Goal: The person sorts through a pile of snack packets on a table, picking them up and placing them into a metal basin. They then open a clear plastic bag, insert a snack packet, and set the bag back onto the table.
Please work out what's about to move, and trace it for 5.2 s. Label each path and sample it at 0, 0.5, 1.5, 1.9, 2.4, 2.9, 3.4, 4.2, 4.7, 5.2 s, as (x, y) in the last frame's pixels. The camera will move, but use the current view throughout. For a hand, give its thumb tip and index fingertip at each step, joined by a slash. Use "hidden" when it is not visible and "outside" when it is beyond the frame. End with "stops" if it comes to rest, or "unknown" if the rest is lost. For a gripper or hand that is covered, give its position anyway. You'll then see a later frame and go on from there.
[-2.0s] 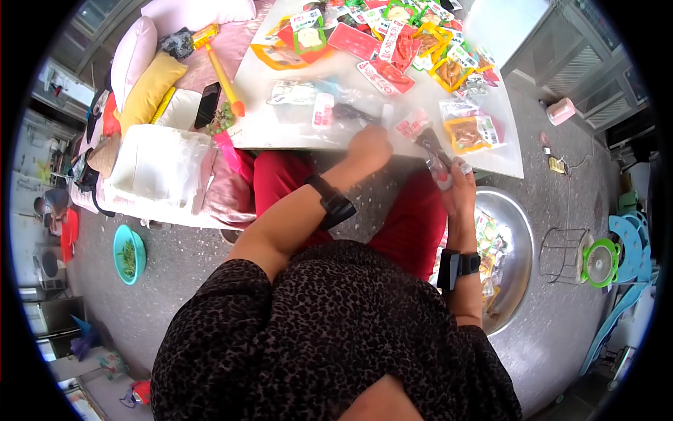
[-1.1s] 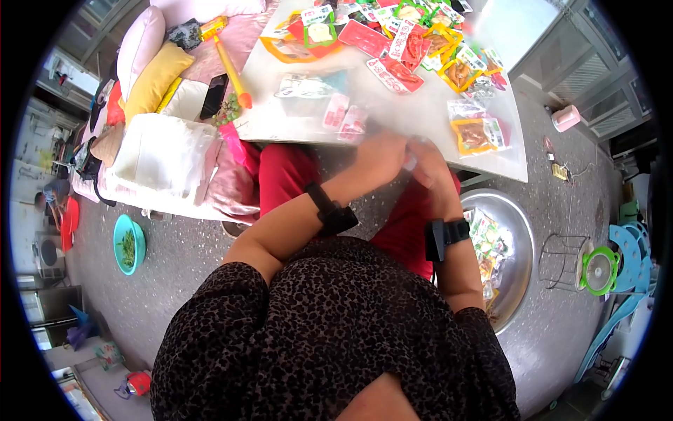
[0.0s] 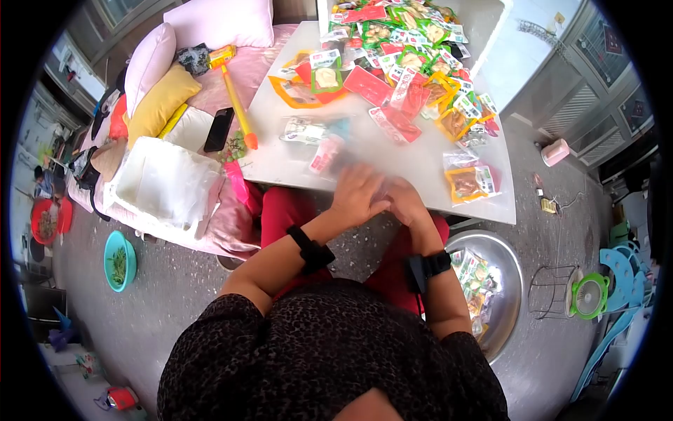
large orange snack pouch: (306, 86) (306, 86) (303, 73) (330, 64) (401, 231) (460, 242) (498, 311) (465, 284) stops
left hand: (386, 204)/(381, 178) (373, 205)/(369, 171) (291, 45)/(295, 43) (300, 53)/(318, 42) (434, 240)/(448, 237) (462, 239)/(469, 238) (335, 175)/(343, 172) (281, 97)/(279, 99) (314, 75)/(308, 70) (325, 89)/(313, 73)
right hand: (383, 187)/(377, 182) (386, 181)/(380, 176) (412, 178)/(410, 173) (434, 186)/(424, 181) (456, 267)/(455, 245) (495, 271)/(498, 263) (503, 313)/(504, 313) (479, 281)/(479, 281) (473, 273)/(473, 272) (468, 270)/(467, 270)

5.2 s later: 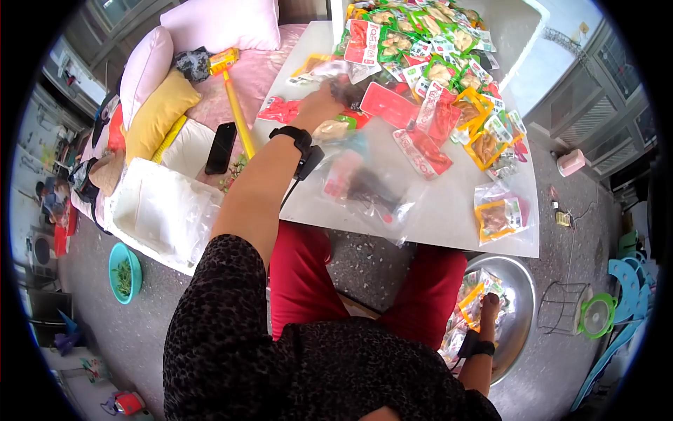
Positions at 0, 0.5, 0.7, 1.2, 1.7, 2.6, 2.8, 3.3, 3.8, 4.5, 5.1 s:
large red snack pouch: (379, 103) (379, 103) (379, 103) (370, 89) (390, 88) (499, 287) (504, 319) (493, 334) (484, 314) stops
left hand: (342, 106)/(328, 85) (337, 93)/(329, 83) (337, 90)/(331, 83) (359, 70)/(365, 63) (377, 56)/(383, 46) (460, 302)/(470, 293) (437, 278)/(443, 268) (389, 259)/(393, 251) (370, 244)/(373, 236) (322, 136)/(321, 130) (355, 133)/(354, 123)
right hand: (486, 298)/(484, 298) (484, 300)/(483, 299) (484, 299)/(482, 299) (485, 296)/(485, 295) (496, 289)/(496, 285) (508, 327)/(509, 325) (506, 343)/(508, 337) (490, 348)/(488, 347) (472, 332)/(476, 337) (456, 274)/(464, 266) (448, 269)/(454, 261)

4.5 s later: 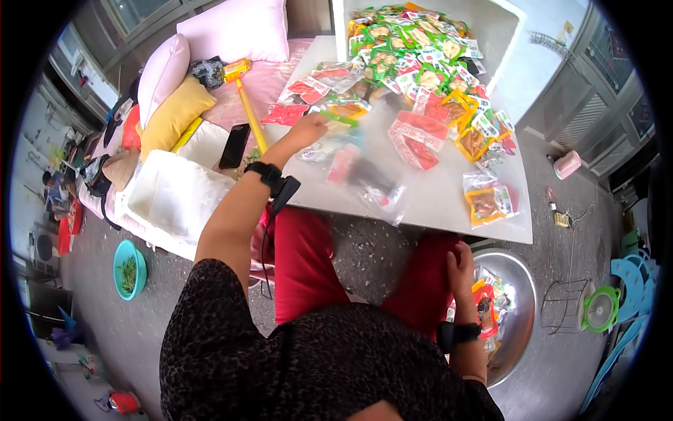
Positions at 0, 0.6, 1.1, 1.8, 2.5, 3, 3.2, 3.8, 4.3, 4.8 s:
dark snack packet with red-white label: (391, 100) (391, 100) (391, 100) (391, 100) (406, 148) (438, 255) (449, 243) (442, 227) (440, 228) (432, 223)
left hand: (326, 130)/(325, 126) (355, 130)/(354, 123) (368, 108)/(368, 103) (371, 98)/(368, 96) (373, 169)/(380, 163) (405, 251)/(414, 240) (400, 220)/(400, 191) (403, 223)/(395, 204) (396, 218)/(393, 214) (396, 225)/(395, 218)
right hand: (451, 255)/(457, 247) (443, 251)/(448, 243) (441, 249)/(446, 241) (443, 248)/(448, 240) (452, 246)/(453, 240) (462, 253)/(453, 246) (471, 253)/(467, 242) (462, 235)/(462, 224) (461, 231)/(457, 221) (446, 222)/(442, 215)

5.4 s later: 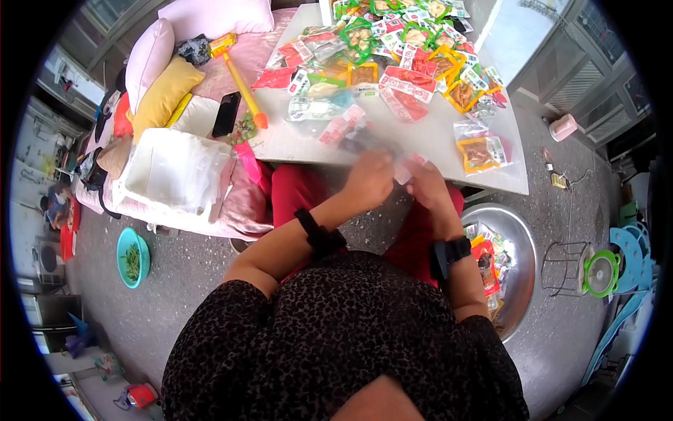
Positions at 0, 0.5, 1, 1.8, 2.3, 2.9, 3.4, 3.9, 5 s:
clear zip bag with dark snacks: (361, 142) (363, 144) (371, 149) (495, 220) (486, 278) (478, 252) hidden hidden hidden
dark snack packet with red-white label: (391, 159) (374, 148) hidden hidden hidden hidden hidden hidden hidden
empty clear plastic bag: hidden hidden hidden hidden hidden hidden hidden (189, 174) (384, 166)
left hand: (388, 178)/(391, 171) (393, 182)/(396, 176) (388, 171)/(392, 165) (410, 211)/(415, 196) (346, 209)/(344, 201) (316, 192)/(314, 184) (194, 163)/(182, 158) (185, 172)/(181, 178) (353, 147)/(379, 152)
right hand: (410, 161)/(403, 158) (400, 164)/(395, 168) (411, 171)/(401, 169) (509, 251)/(512, 242) (489, 288)/(492, 285) (493, 229)/(491, 226) (434, 201)/(436, 194) (433, 200)/(435, 193) (418, 189)/(395, 175)

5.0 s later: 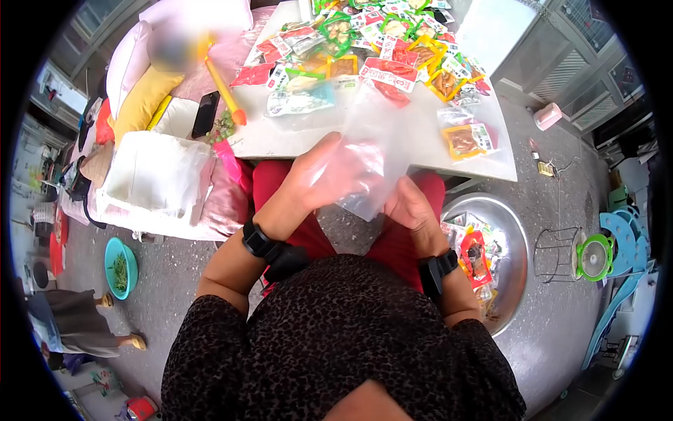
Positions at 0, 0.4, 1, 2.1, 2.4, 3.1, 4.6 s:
empty clear plastic bag: (366, 153) (349, 165) (327, 153) (328, 144) (325, 138) (327, 150) (330, 161)
left hand: (332, 133)/(359, 137) (299, 146)/(306, 148) (372, 179)/(362, 172) (356, 165)/(356, 149) (350, 156)/(351, 147) (363, 168)/(358, 162) (365, 178)/(362, 174)
right hand: (403, 176)/(378, 164) (395, 167)/(393, 167) (378, 156)/(374, 160) (371, 152)/(367, 153) (377, 145)/(373, 149) (379, 150)/(376, 152) (375, 155)/(368, 152)

